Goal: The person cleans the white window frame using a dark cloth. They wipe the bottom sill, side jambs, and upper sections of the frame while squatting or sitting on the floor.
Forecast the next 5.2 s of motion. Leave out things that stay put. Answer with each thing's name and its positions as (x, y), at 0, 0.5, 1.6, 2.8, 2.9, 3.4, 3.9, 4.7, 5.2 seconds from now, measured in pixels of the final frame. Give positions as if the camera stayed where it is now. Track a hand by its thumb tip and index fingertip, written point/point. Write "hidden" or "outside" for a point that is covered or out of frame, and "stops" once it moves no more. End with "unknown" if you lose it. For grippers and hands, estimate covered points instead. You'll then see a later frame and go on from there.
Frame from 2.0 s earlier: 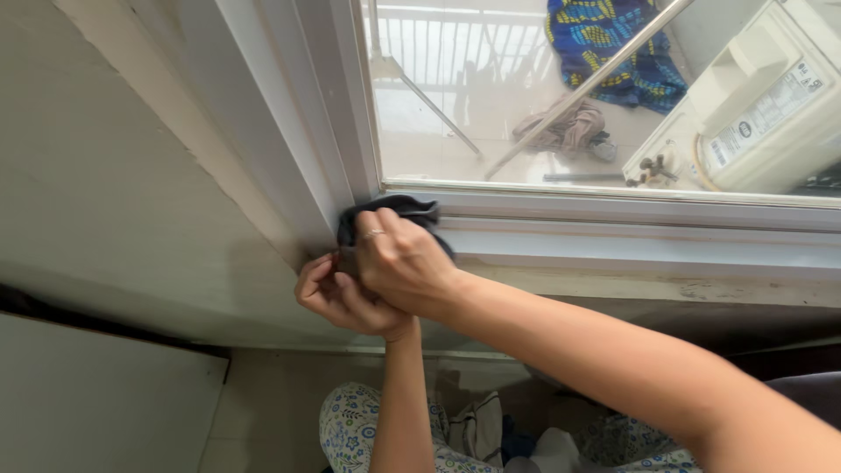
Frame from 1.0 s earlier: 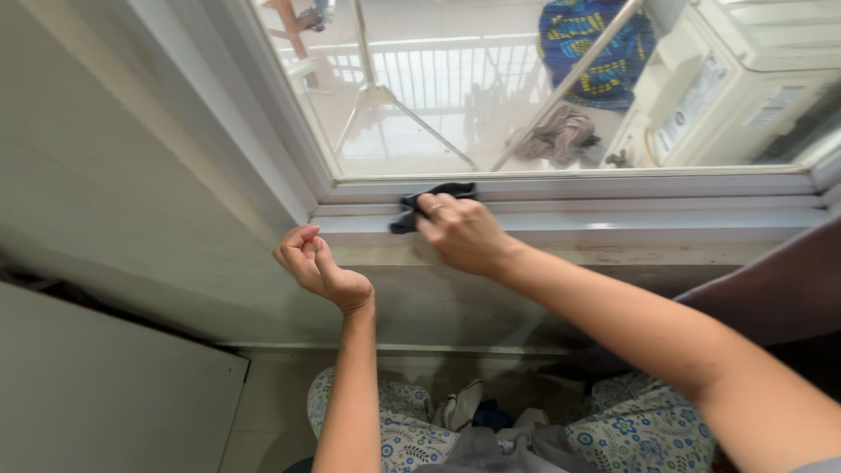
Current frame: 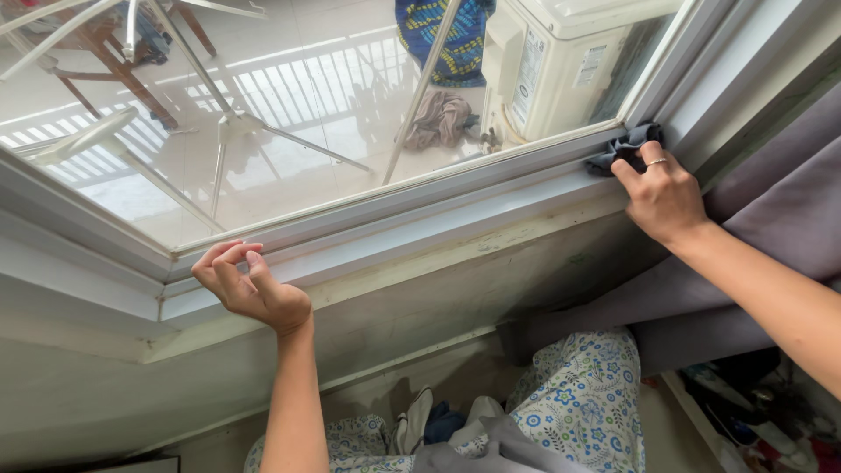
dark grey cloth: (624, 150) (548, 162) (231, 254) (612, 148) (618, 148) (666, 117) (624, 141) (658, 139) (633, 190)
left hand: (251, 262)/(257, 256) (233, 282)/(240, 274) (200, 320)/(192, 315) (268, 249)/(253, 255) (269, 246)/(257, 253) (272, 239)/(265, 253) stops
right hand: (640, 181)/(619, 165) (561, 187)/(537, 177) (219, 301)/(225, 287) (632, 170)/(602, 162) (641, 170)/(618, 155) (681, 137)/(673, 129) (645, 156)/(635, 138) (657, 160)/(656, 148) (648, 137)/(647, 137)

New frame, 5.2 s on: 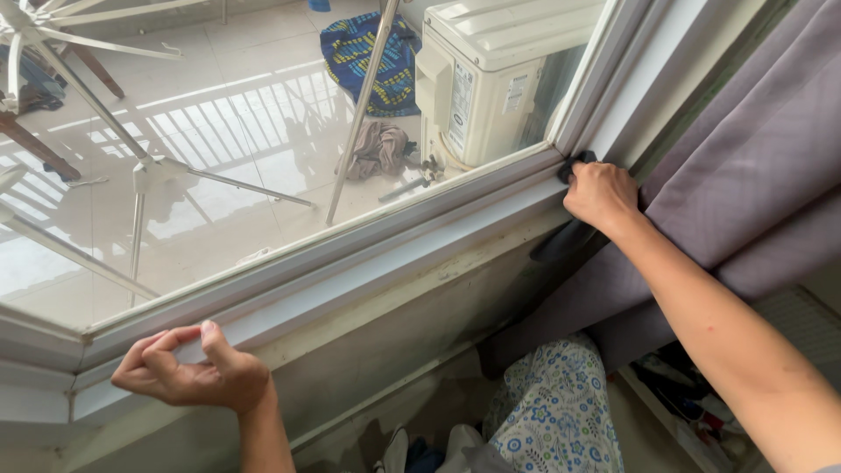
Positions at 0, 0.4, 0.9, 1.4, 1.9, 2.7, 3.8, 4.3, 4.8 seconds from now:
dark grey cloth: (568, 230) (550, 224) (530, 238) (547, 178) (554, 137) (556, 141) (560, 161) (540, 174) (568, 154)
left hand: (207, 333)/(204, 349) (203, 333)/(199, 348) (205, 336)/(198, 350) (203, 333)/(200, 346) (206, 332)/(205, 346) (215, 323)/(212, 333) stops
right hand: (573, 183)/(572, 182) (575, 177)/(583, 172) (541, 190)/(546, 188) (549, 160)/(552, 155) (574, 99)/(581, 97) (571, 124)/(570, 121) (541, 187)/(549, 161) (531, 207)/(524, 180) (544, 200)/(558, 156)

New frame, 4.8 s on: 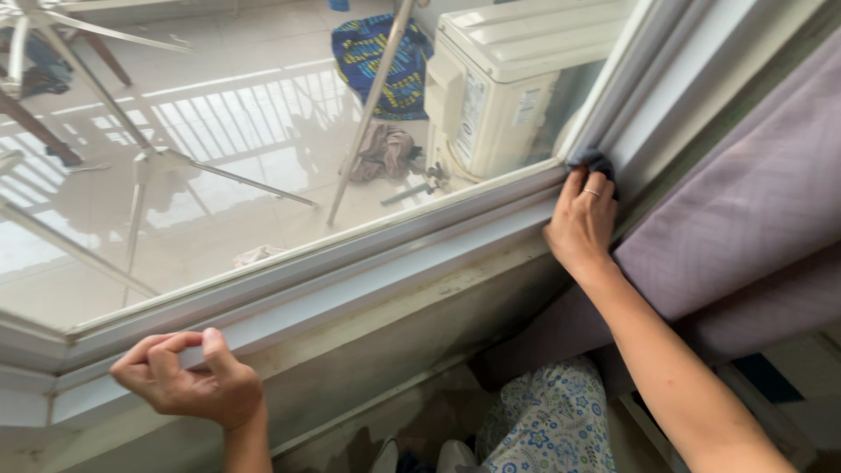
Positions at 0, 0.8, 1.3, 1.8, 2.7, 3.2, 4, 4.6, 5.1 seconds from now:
dark grey cloth: (590, 164) (357, 257) (194, 298) (60, 288) (105, 340) (159, 341) (246, 313) (107, 367) (368, 281)
left hand: (209, 341)/(210, 353) (187, 358)/(183, 369) (157, 399)/(130, 408) (151, 406)/(129, 411) (131, 406)/(121, 411) (129, 403)/(121, 411) (118, 407)/(125, 408) (96, 407)/(113, 405) (126, 376)/(122, 387)
right hand: (562, 212)/(580, 166) (351, 295)/(334, 264) (197, 336)/(139, 327) (132, 286)/(36, 295) (137, 354)/(56, 338) (144, 380)/(107, 365) (262, 360)/(222, 332) (136, 414)/(103, 396) (400, 277)/(379, 281)

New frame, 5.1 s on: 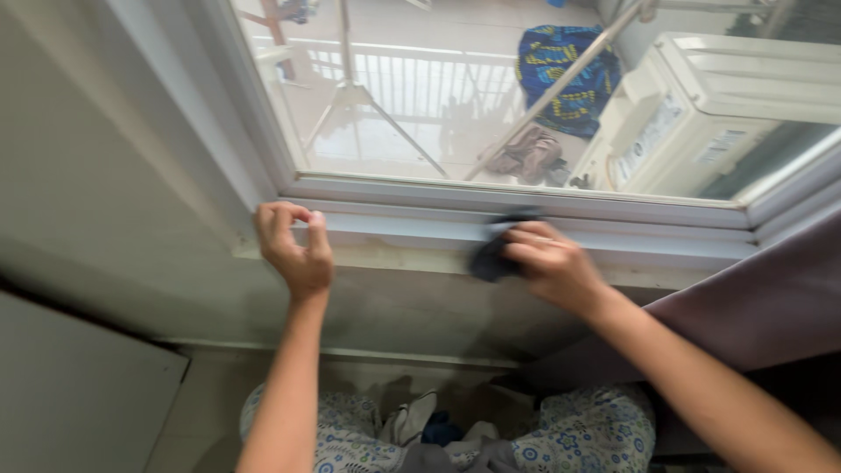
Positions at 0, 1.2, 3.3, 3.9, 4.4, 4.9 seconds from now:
dark grey cloth: (501, 247) (399, 224) outside outside outside outside
left hand: (314, 217)/(308, 223) (265, 222)/(263, 218) unknown
right hand: (529, 259)/(511, 252) (395, 247)/(376, 223) outside outside (835, 242)/outside outside

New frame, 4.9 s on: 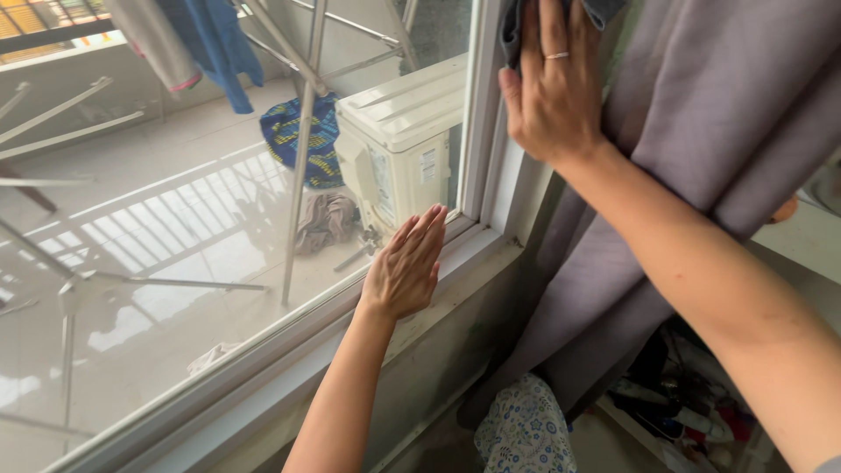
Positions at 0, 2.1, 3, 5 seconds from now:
dark grey cloth: (552, 20) (519, 130) outside outside
right hand: (504, 84)/(531, 26) (476, 165)/(503, 120) (502, 14)/outside outside

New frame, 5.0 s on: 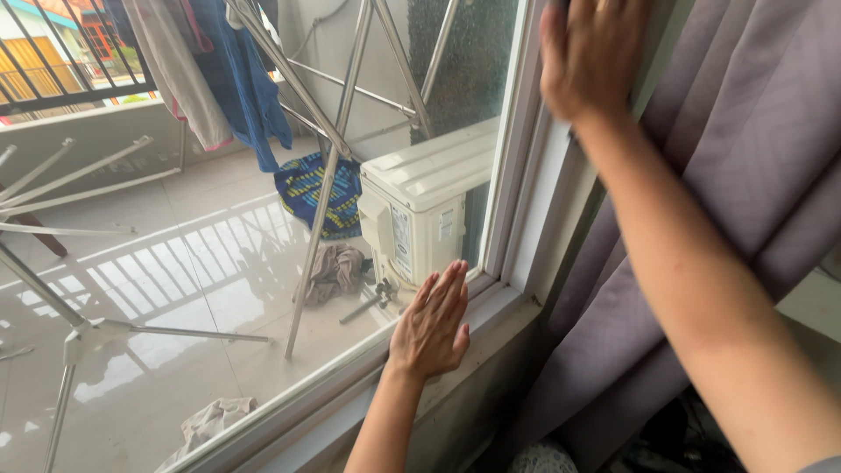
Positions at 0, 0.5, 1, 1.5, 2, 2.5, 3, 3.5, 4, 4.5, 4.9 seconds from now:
dark grey cloth: (568, 13) (541, 252) (501, 300) outside hidden outside hidden outside hidden hidden hidden
left hand: (468, 329)/(460, 280) (450, 342)/(457, 303) (330, 435)/(334, 395) outside unknown
right hand: (549, 40)/(570, 1) (500, 281)/(521, 246) (504, 335)/(499, 306) outside outside outside outside outside outside outside outside

